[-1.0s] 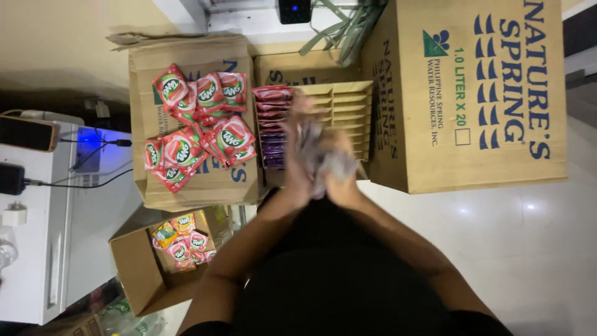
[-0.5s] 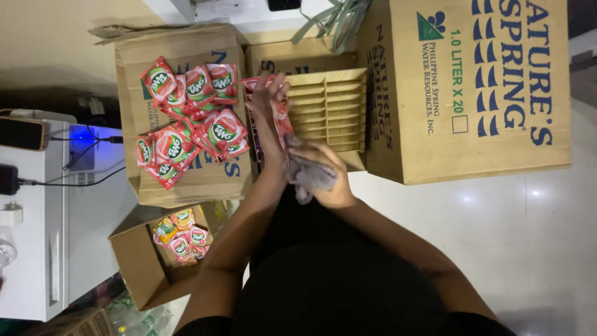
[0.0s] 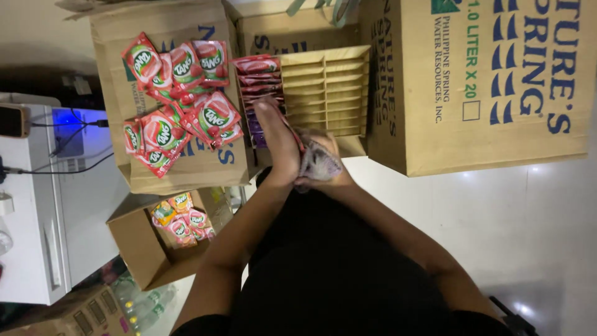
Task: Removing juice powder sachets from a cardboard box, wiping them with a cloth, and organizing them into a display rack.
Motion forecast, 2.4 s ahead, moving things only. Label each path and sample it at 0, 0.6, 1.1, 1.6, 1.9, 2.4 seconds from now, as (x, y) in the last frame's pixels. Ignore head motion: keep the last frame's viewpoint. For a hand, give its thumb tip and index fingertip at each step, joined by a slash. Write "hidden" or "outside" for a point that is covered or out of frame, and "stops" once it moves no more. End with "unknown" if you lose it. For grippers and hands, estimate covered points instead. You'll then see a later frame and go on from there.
gray wiping cloth: (317, 163) (367, 142) (363, 136) (322, 126) (248, 132) (181, 142)
red Tang sachet: (293, 133) (316, 127) hidden hidden hidden hidden
red Tang sachet: (215, 116) (215, 116) (215, 116) (215, 116) (218, 115) (185, 109)
left hand: (265, 107)/(281, 103) (307, 125)/(310, 117) (320, 138)/(319, 134) (226, 126)/(222, 117) (194, 124)/(183, 103) (146, 130)/(167, 102)
right hand: (301, 181)/(311, 139) (351, 140)/(362, 129) (348, 134)/(360, 125) (306, 127)/(318, 114) (234, 134)/(243, 119) (172, 142)/(172, 125)

